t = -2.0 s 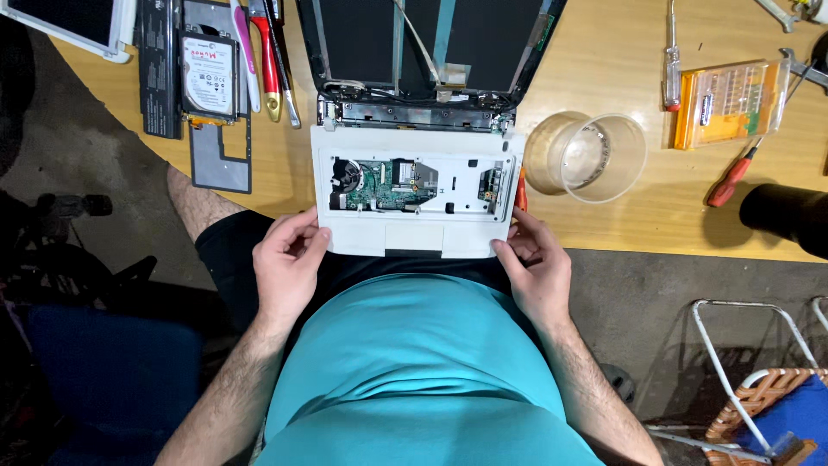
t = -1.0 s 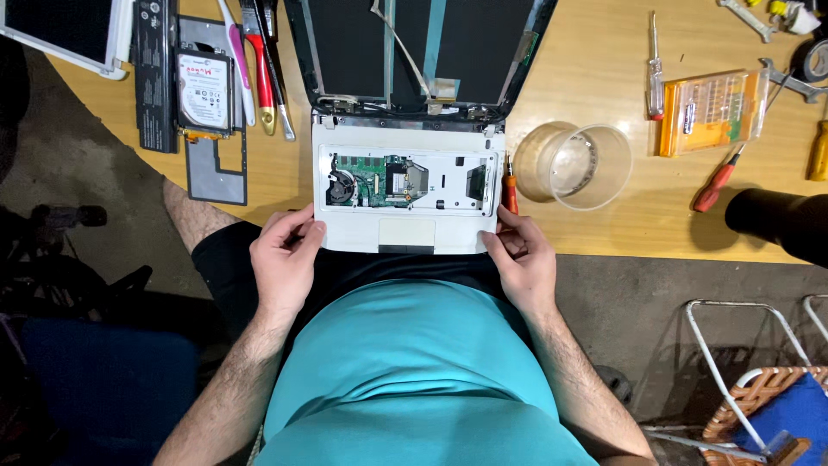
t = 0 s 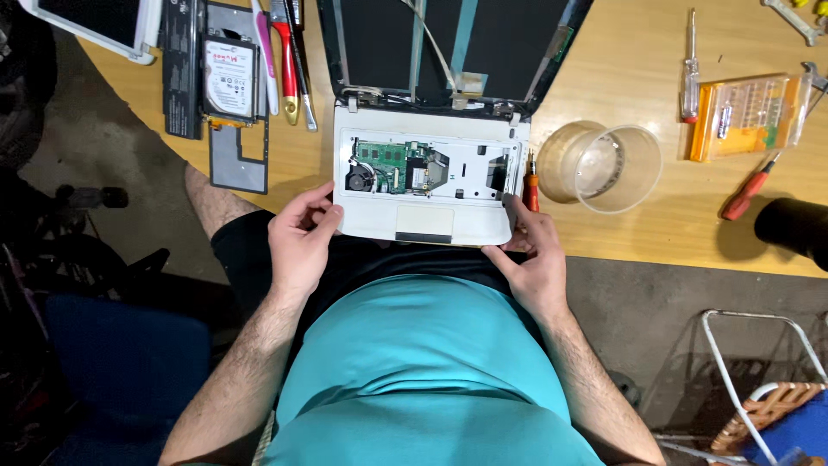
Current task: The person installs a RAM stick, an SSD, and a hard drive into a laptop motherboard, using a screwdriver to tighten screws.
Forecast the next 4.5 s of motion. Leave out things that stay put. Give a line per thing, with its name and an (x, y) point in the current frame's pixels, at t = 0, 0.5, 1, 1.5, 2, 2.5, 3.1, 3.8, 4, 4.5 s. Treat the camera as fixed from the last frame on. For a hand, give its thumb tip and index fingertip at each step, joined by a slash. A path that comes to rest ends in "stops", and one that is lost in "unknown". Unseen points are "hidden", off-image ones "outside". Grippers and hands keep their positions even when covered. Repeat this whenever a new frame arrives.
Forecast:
open laptop with black lid: (433, 114) (431, 116) (432, 119) (433, 116) (437, 120) (434, 118) (436, 114) (439, 109) (438, 110) (426, 133)
left hand: (338, 211)/(330, 185) (333, 206)/(330, 185) (366, 241)/(334, 171) (366, 239)/(342, 153) (345, 157)/(341, 117) (340, 172)/(338, 107) (345, 167)/(341, 105) (341, 152)/(343, 107) (341, 147)/(342, 107) (339, 182)/(327, 139)
right hand: (488, 248)/(522, 197) (485, 247)/(518, 200) (486, 246)/(513, 201) (482, 246)/(512, 201) (494, 203)/(526, 151) (494, 201)/(526, 147) (503, 193)/(530, 139) (514, 186)/(528, 136) (516, 186)/(529, 138) (509, 204)/(517, 147)

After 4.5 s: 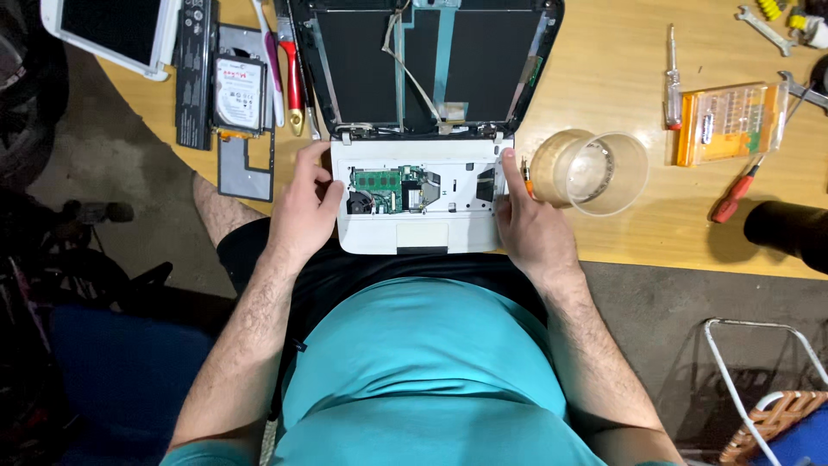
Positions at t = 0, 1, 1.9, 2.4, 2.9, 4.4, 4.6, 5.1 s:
open laptop with black lid: (423, 140) (412, 148) (410, 152) (408, 150) (408, 143) (481, 202) (465, 206) (457, 218)
white laptop palmrest cover: (422, 195) (411, 202) (410, 202) (407, 199) (406, 195) (505, 234) hidden hidden
left hand: (340, 186)/(329, 146) (330, 225)/(333, 219) (329, 225)/(335, 224) (343, 236)/(346, 233) (327, 219)/(341, 227) (476, 202)/(492, 165) (457, 214)/(472, 175) (452, 220)/(463, 203)
right hand: (503, 206)/(510, 152) (491, 216)/(502, 197) (494, 225)/(482, 226) (466, 235)/(464, 226) (483, 213)/(473, 208) (532, 245)/(534, 210) (527, 253)/(526, 219) (519, 259)/(526, 236)

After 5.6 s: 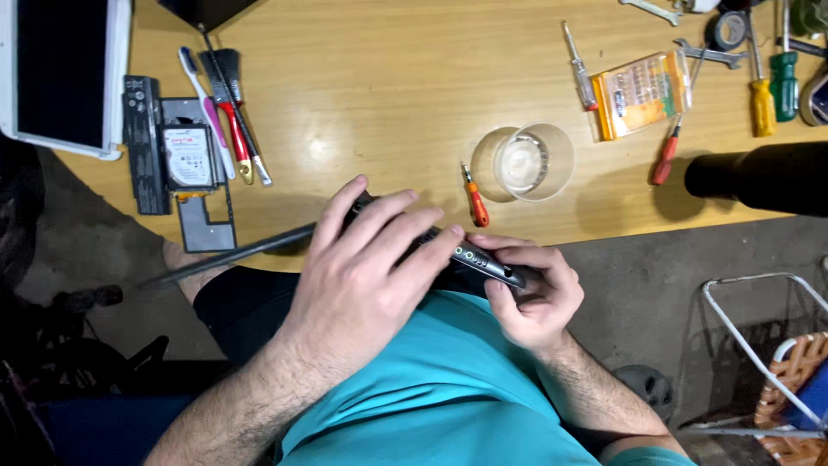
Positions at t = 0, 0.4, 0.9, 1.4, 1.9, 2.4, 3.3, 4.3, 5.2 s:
open laptop with black lid: (362, 214) (372, 207) (362, 212) (365, 197) (364, 149) (366, 172) (370, 189) (336, 217) (331, 220)
white laptop palmrest cover: hidden hidden hidden (422, 226) (380, 220) (333, 231) hidden hidden hidden
left hand: (434, 245)/(453, 235) (502, 265)/(516, 266) (482, 276)/(503, 261) (358, 267)/(358, 251) (282, 241)/(276, 214) (254, 270)/(236, 230) (287, 304)/(261, 271) (303, 296)/(290, 266) (304, 339)/(286, 327)
right hand: (490, 277)/(502, 260) (504, 300)/(521, 281) (485, 294)/(518, 274) (488, 244)/(487, 212) (471, 216)/(468, 194) (389, 256)/(381, 213) (386, 235)/(382, 199) (299, 251)/(286, 245) (268, 346)/(263, 330)

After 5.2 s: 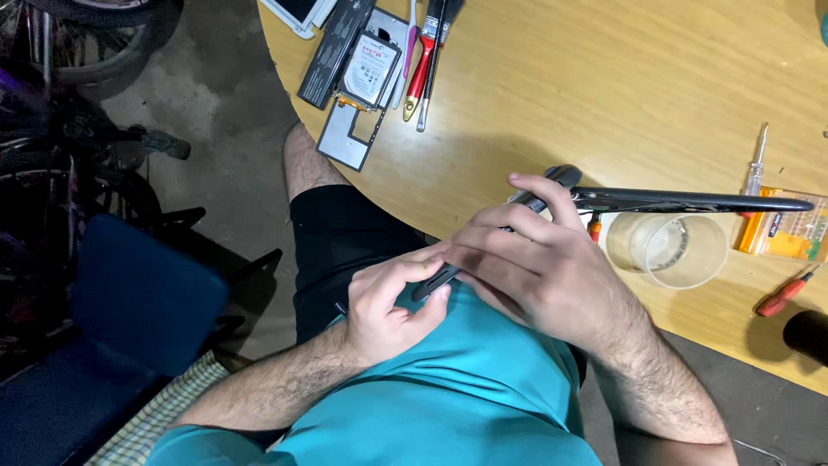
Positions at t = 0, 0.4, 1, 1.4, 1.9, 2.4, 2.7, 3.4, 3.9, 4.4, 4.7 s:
open laptop with black lid: (563, 194) (561, 202) (504, 164) (498, 136) (503, 153) (520, 157) (522, 157) (525, 158) (525, 158) (516, 161) (518, 161)
white laptop palmrest cover: hidden hidden (453, 192) (468, 179) (480, 202) (499, 207) stops
small orange precision screwdriver: (594, 227) (594, 227) (594, 227) (594, 227) (594, 227) (594, 227) (594, 227) (592, 251) (586, 252) (601, 249) (597, 239)
left hand: (447, 283)/(439, 264) (438, 272)/(437, 257) (386, 177)/(400, 160) (386, 157)/(395, 139) (415, 209)/(402, 173) (436, 218)/(421, 175) (435, 220)/(410, 162) (489, 233)/(502, 196) (498, 231)/(506, 184) (419, 213)/(410, 190) (420, 215)/(413, 184)
right hand: (451, 274)/(448, 257) (491, 287)/(491, 271) (499, 258)/(506, 234) (514, 247)/(546, 210) (535, 264)/(568, 223) (553, 267)/(580, 228) (552, 266)/(574, 235) (590, 269)/(598, 247) (588, 268)/(590, 248) (597, 255)/(591, 258) (591, 245)/(593, 245)

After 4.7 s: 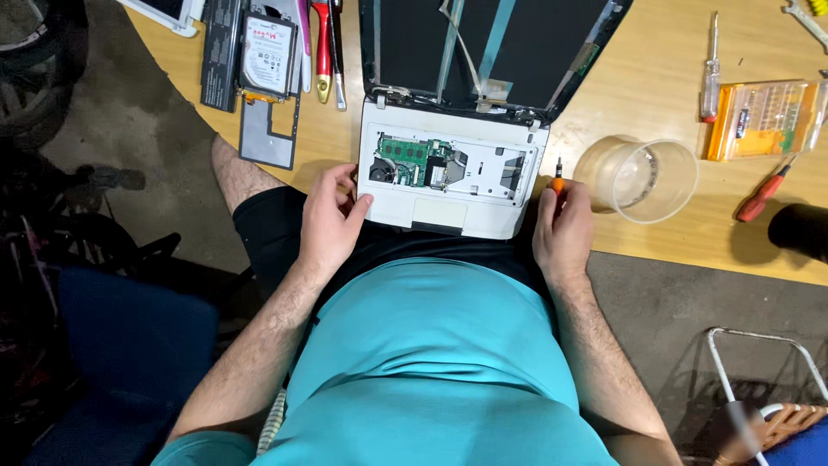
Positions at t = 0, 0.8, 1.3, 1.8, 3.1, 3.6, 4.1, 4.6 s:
hard drive in black caddy: (267, 56) (267, 56) (267, 56) (270, 60) (264, 113) (366, 212) (423, 248) (440, 265)
small orange precision screwdriver: (558, 183) (541, 190) (534, 191) stops
left hand: (368, 201)/(352, 170) (323, 170)/(320, 170) (261, 114)/(246, 112) (259, 111)/(247, 106) (289, 137)/(233, 112) (326, 228)/(359, 205) (398, 274)/(399, 263) (426, 304)/(380, 237)
right hand: (553, 190)/(556, 189) (532, 213)/(550, 192) (417, 221)/(413, 210) (416, 216)/(411, 209) (417, 215)/(410, 208) (410, 218)/(400, 196) (424, 313)/(428, 211) (467, 300)/(476, 209)

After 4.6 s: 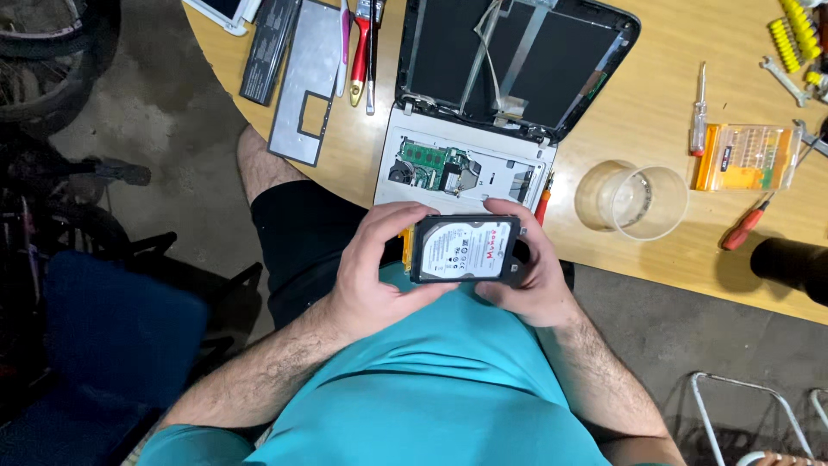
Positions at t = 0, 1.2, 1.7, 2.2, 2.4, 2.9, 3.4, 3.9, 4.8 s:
hard drive in black caddy: (463, 249) (472, 249) (497, 277) (485, 284) (491, 290) (492, 246) (494, 199) (502, 178) (505, 174)
left hand: (452, 277)/(421, 206) (459, 280)/(436, 206) (485, 309)/(472, 236) (466, 314)/(458, 239) (476, 313)/(486, 258) (482, 259)/(513, 219) (482, 215)/(506, 173) (495, 197)/(511, 153) (494, 195)/(515, 152)
right hand: (483, 288)/(497, 203) (483, 261)/(492, 202) (502, 287)/(511, 237) (492, 303)/(499, 247) (501, 310)/(507, 257) (512, 248)/(523, 232) (529, 210)/(531, 213) (538, 190)/(542, 195) (536, 191)/(538, 195)

